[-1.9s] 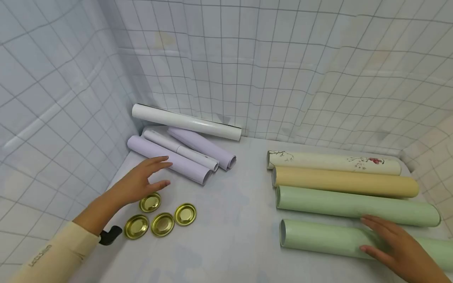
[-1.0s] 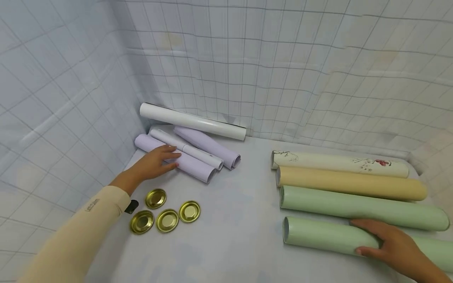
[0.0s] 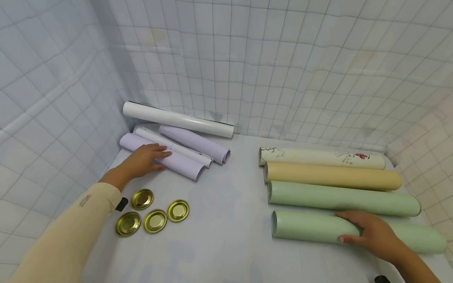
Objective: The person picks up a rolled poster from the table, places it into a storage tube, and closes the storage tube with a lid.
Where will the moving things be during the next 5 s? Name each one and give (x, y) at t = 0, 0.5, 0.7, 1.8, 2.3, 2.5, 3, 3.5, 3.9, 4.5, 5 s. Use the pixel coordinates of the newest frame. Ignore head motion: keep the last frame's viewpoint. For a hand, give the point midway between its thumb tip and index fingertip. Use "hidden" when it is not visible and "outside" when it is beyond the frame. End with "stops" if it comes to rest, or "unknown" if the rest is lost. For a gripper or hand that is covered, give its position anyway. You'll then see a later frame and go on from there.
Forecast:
lavender rolled poster: (163, 156) (163, 159) (163, 159) (159, 159) (157, 163) (161, 164) (172, 165) (181, 167) stops
light green storage tube: (360, 231) (359, 232) (360, 232) (354, 218) (349, 201) (348, 194) (341, 187) (332, 183) (326, 186) stops
left hand: (160, 161) (162, 165) (163, 164) (158, 164) (155, 167) (160, 168) (170, 170) (178, 172) (181, 172) stops
right hand: (328, 226) (327, 228) (330, 231) (331, 222) (332, 205) (330, 197) (323, 189) (314, 187) (309, 190) (308, 191) (306, 192)

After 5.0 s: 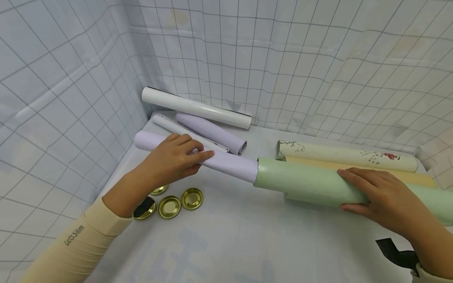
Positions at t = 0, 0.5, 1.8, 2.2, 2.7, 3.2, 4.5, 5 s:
lavender rolled poster: (200, 156) (202, 158) (199, 165) (200, 164) (212, 163) (218, 162) (232, 166) (234, 167)
light green storage tube: (354, 188) (355, 190) (353, 193) (352, 193) (346, 193) (344, 191) (353, 192) (357, 194)
left hand: (198, 160) (197, 162) (205, 168) (208, 168) (224, 168) (231, 167) (167, 156) (170, 160)
right hand: (332, 190) (335, 193) (332, 197) (330, 196) (324, 196) (322, 194) (334, 197) (337, 198)

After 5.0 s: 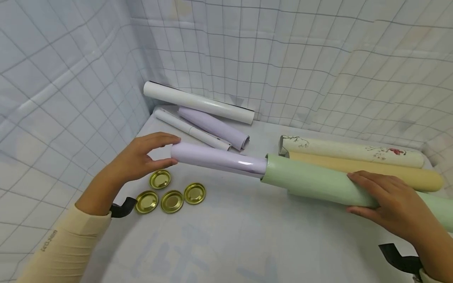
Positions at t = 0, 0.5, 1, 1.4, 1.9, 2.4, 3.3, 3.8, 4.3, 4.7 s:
lavender rolled poster: (236, 163) (239, 164) (248, 170) (248, 169) (245, 169) (242, 169) (238, 170) (240, 168) hidden hidden
left hand: (171, 154) (173, 154) (185, 158) (195, 161) (206, 163) (215, 166) (218, 170) (227, 171) (234, 175) (226, 174)
right hand: (342, 194) (342, 196) (339, 197) (338, 196) (338, 196) (337, 195) (329, 192) stops

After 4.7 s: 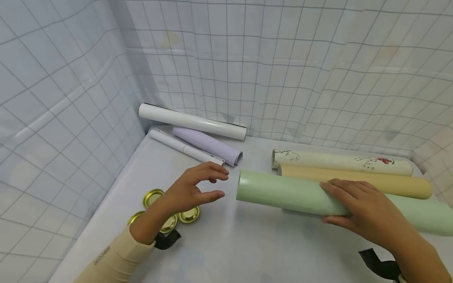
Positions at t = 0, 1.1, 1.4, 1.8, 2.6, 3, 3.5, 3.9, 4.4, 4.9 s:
light green storage tube: (342, 200) (338, 202) (339, 203) (339, 205) (337, 206) (336, 206) stops
gold metal lid: (189, 214) (189, 211) (189, 211) (190, 206) (209, 192) (219, 189) (227, 190) (231, 193) stops
left hand: (217, 189) (190, 212) (189, 218) (190, 209) (205, 194) (213, 192) (222, 191) (226, 194) stops

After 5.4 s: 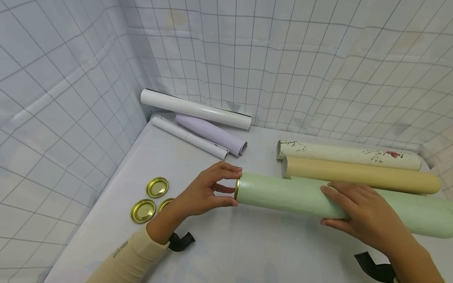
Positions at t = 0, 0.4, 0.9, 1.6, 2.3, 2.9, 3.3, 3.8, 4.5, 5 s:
light green storage tube: (342, 203) (342, 203) (345, 204) (362, 219) (371, 225) (365, 226) stops
gold metal lid: (237, 189) (237, 191) (243, 192) (272, 205) (286, 210) stops
left hand: (232, 191) (233, 194) (238, 193) (208, 175) (196, 171) (194, 173) (190, 173) (191, 175) stops
right hand: (315, 206) (316, 207) (316, 208) (335, 219) (349, 222) (352, 202) (345, 195) (339, 194) (332, 192) (329, 192)

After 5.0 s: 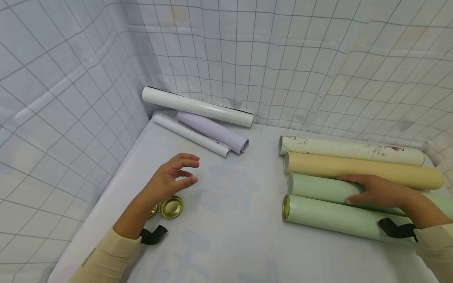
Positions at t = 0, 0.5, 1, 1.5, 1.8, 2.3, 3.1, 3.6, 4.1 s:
light green storage tube: (371, 195) (372, 195) (372, 192) (372, 184) (373, 181) (373, 182) (374, 183) stops
left hand: (191, 175) (190, 176) (186, 174) (182, 170) (178, 170) (167, 172) (169, 196) (174, 207) (176, 214)
right hand: (331, 190) (329, 188) (329, 185) (332, 181) (335, 180) stops

